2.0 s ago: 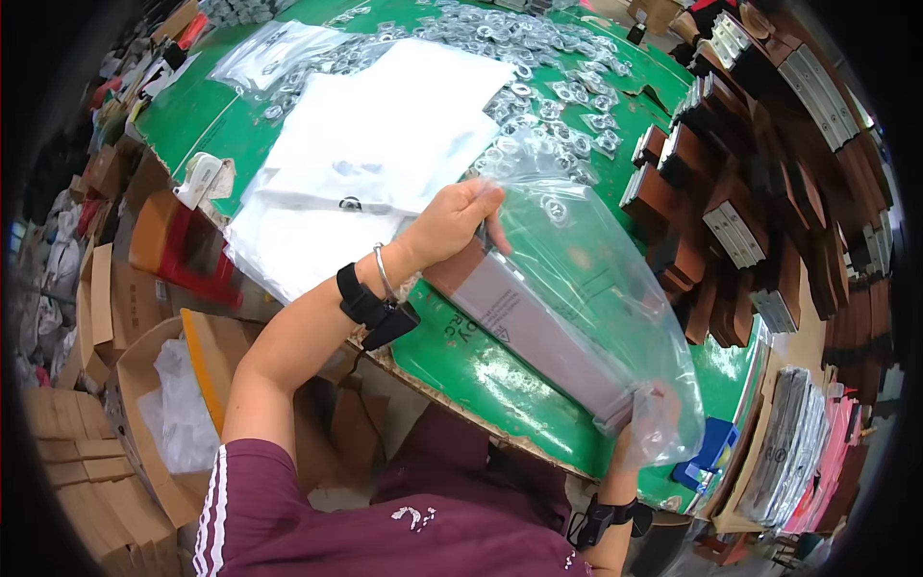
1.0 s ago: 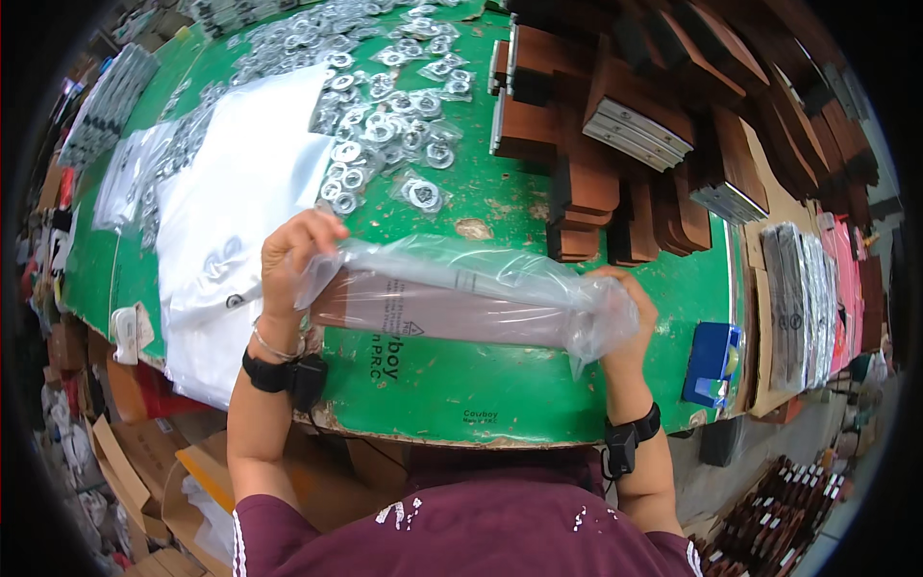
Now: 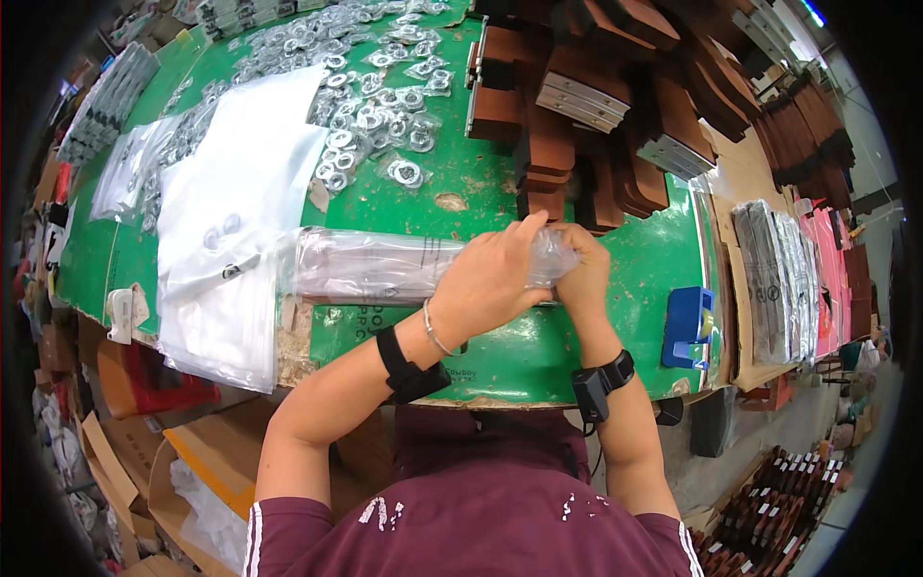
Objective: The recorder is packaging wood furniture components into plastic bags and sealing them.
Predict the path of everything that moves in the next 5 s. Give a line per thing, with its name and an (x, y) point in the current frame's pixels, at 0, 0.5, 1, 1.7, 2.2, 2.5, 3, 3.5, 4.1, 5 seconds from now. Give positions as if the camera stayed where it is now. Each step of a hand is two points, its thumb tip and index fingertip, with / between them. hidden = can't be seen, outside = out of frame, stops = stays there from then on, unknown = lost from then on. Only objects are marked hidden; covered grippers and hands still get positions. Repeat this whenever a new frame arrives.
brown wooden boards in a clear plastic bag: (430, 268) (439, 265) (437, 262) (439, 264) (436, 261) (438, 255) (444, 254) (426, 258) (436, 259) (429, 301)
left hand: (549, 307)/(546, 216) (525, 310)/(539, 257) (544, 289)/(529, 225) (524, 266)/(529, 255) (496, 298)/(508, 291) (497, 298)/(496, 292) (406, 279)/(420, 234) (325, 282)/(317, 275) (435, 287)/(469, 243) (457, 308)/(489, 273)
right hand: (550, 246)/(557, 247) (535, 253)/(546, 256) (550, 231)/(543, 229) (552, 319)/(541, 314) (543, 320)/(540, 315) (536, 326)/(536, 321) (535, 301)/(540, 300) (538, 301)/(545, 303) (542, 300)/(548, 300) (553, 304)/(550, 300)

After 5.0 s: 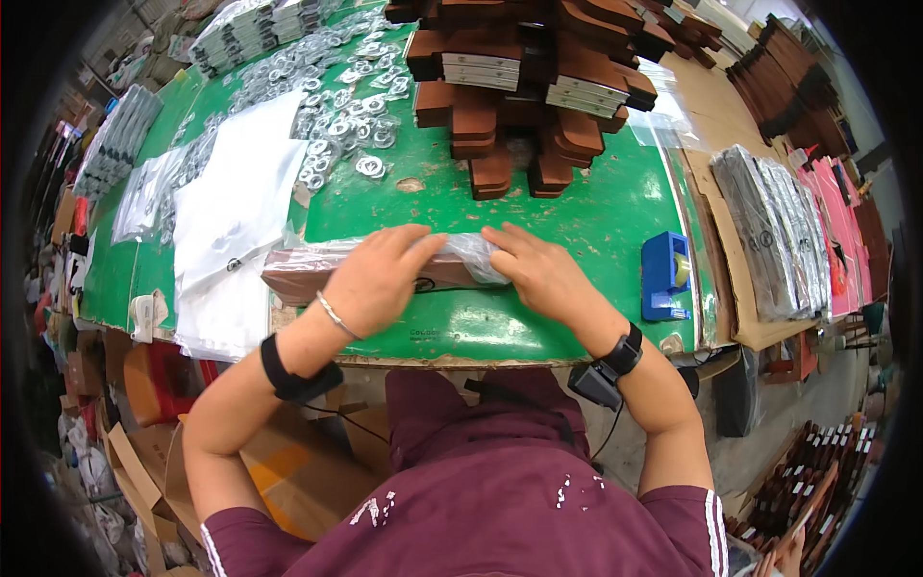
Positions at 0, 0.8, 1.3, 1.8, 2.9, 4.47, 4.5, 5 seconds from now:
brown wooden boards in a clear plastic bag: (392, 267) (401, 248) (393, 254) (394, 252) (395, 285) stops
strip of clear tape: hidden hidden hidden hidden (670, 286) (657, 312) stops
left hand: (417, 271)/(439, 235) (473, 238)/(470, 234) (469, 264)/(483, 240) (462, 255)/(477, 239) (466, 275)/(487, 258) (470, 268)/(486, 251) stops
right hand: (516, 266)/(509, 261) (515, 276)/(512, 249) (492, 281)/(497, 250) (485, 279)/(495, 244) (678, 280)/(681, 280) (655, 321)/(652, 326) (651, 319)/(647, 325) (651, 321)/(652, 333)

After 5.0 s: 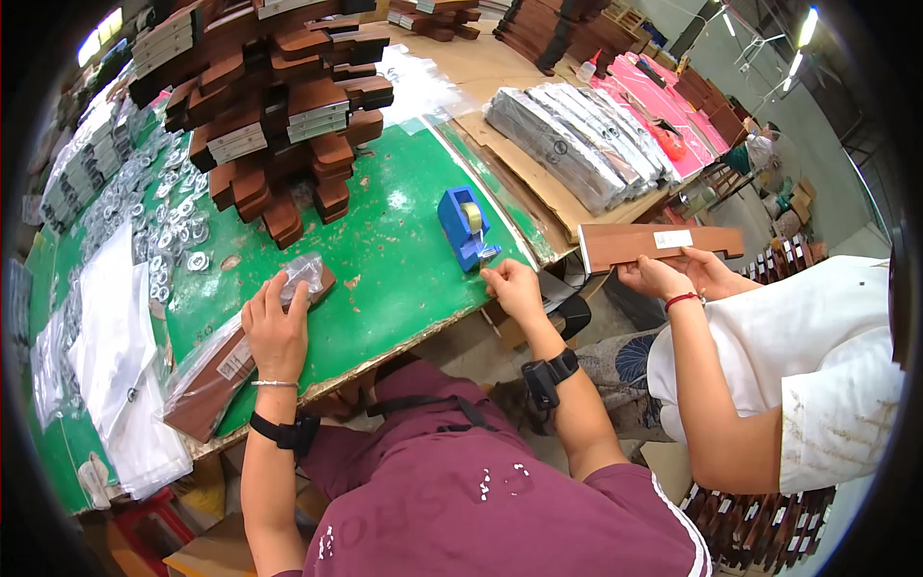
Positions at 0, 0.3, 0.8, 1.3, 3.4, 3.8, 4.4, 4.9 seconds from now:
brown wooden boards in a clear plastic bag: (245, 348) (242, 347) (238, 352) (247, 352) (243, 327) (232, 327) (243, 334) (258, 339)
strip of clear tape: (482, 260) (472, 270) (442, 307) (326, 286) (313, 265) hidden hidden hidden
left hand: (298, 305)/(300, 284) (298, 303)/(298, 281) (285, 311)/(286, 287) (300, 306)/(302, 284) (285, 272)/(280, 252) (292, 277)/(274, 246) (228, 404)/(174, 362) (239, 397)/(205, 392)
right hand: (481, 271)/(491, 280) (469, 275)/(481, 279) (441, 303)/(444, 308) (328, 281)/(338, 289) (318, 275)/(331, 260) (309, 296)/(280, 249) (324, 288)/(293, 255) (246, 363)/(227, 318)

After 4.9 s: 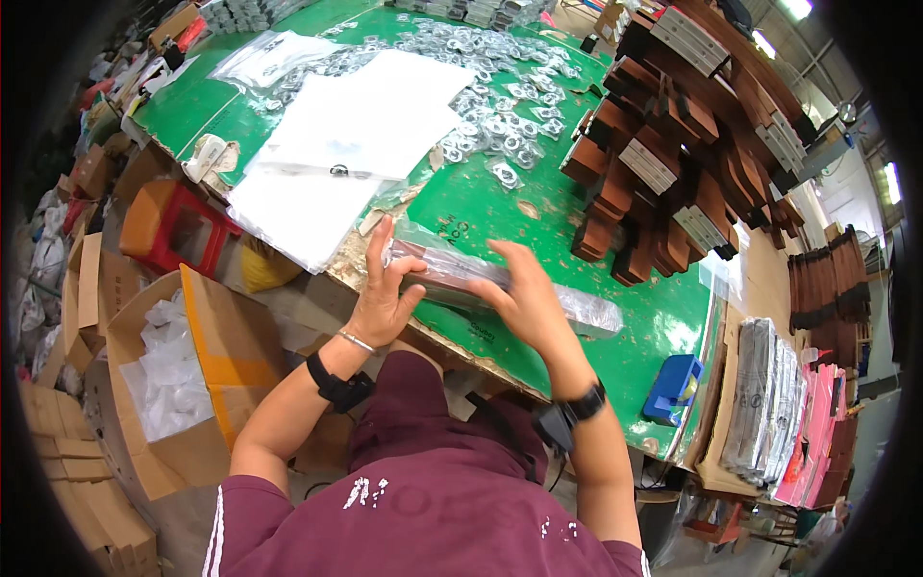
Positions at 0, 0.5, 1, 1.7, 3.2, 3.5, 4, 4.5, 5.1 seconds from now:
brown wooden boards in a clear plastic bag: (502, 287) (493, 292) (501, 298) (512, 298) (534, 324) (532, 275) (536, 278) stops
left hand: (429, 292)/(416, 259) (412, 265)/(392, 237) (415, 277)/(391, 238) (423, 258)/(417, 249) (444, 223)/(451, 234) (431, 236)/(427, 230) (466, 279)/(458, 267) (460, 281)/(457, 258) (458, 272)/(448, 235)
right hand: (474, 288)/(497, 245) (434, 241)/(435, 243) (433, 259)/(436, 250) (434, 231)/(434, 234) (462, 281)/(464, 251) (458, 285)/(454, 257) (522, 264)/(535, 245) (528, 260)/(531, 258) (484, 257)/(486, 237)

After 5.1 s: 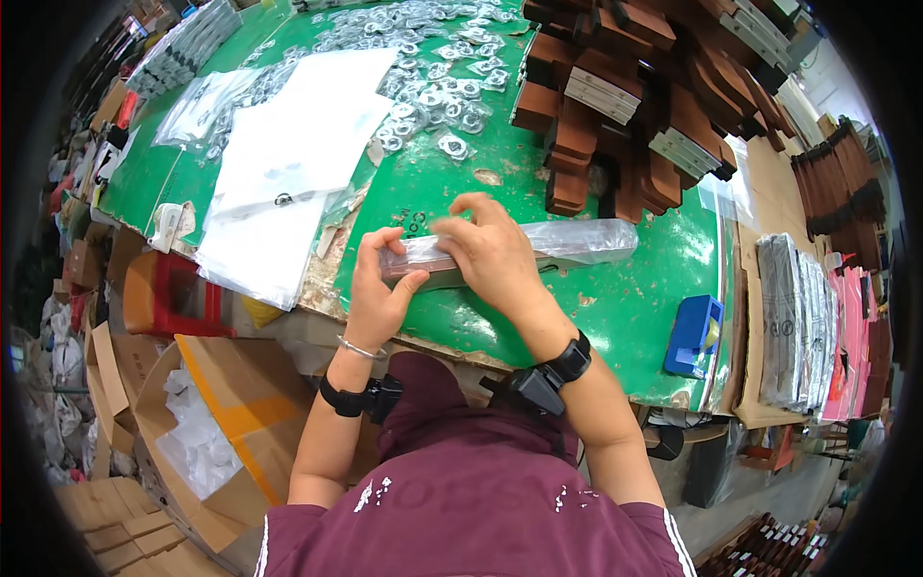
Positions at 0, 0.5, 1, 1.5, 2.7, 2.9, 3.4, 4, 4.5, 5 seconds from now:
left hand: (423, 269)/(402, 234) (427, 267)/(409, 230) (423, 250)/(400, 241) (422, 268)/(422, 246) (419, 258)/(414, 228) (416, 260)/(415, 230) (410, 258)/(412, 247) (401, 273)/(402, 261) (401, 269)/(401, 257) (400, 267)/(398, 253)
right hand: (445, 246)/(440, 225) (449, 252)/(447, 247) (443, 269)/(430, 240) (471, 275)/(465, 249) (444, 261)/(438, 242) (444, 265)/(434, 248) (649, 343)/(664, 329) (702, 347)/(713, 338) (723, 351)/(728, 344) (712, 373)/(716, 370)

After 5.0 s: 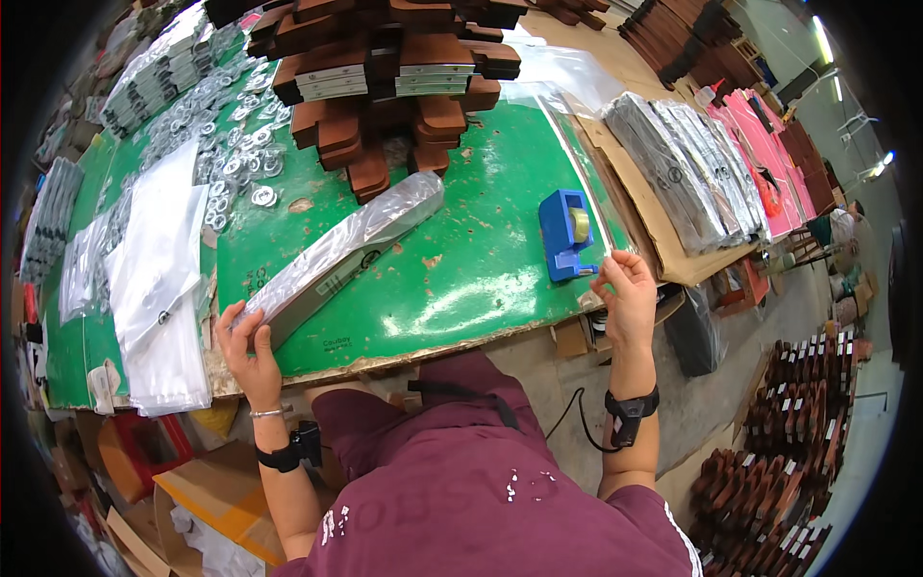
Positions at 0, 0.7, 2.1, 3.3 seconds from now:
brown wooden boards in a clear plastic bag: (342, 257) (343, 257) (324, 286) (322, 279)
strip of clear tape: (596, 255) (575, 279) (309, 326) (303, 302)
left hand: (263, 324)/(257, 313) (261, 322)/(256, 311) (317, 338)/(299, 332) (285, 304)/(280, 293)
right hand: (608, 259)/(613, 254) (600, 286)/(595, 290) (312, 318)/(330, 329) (309, 301)/(329, 301)

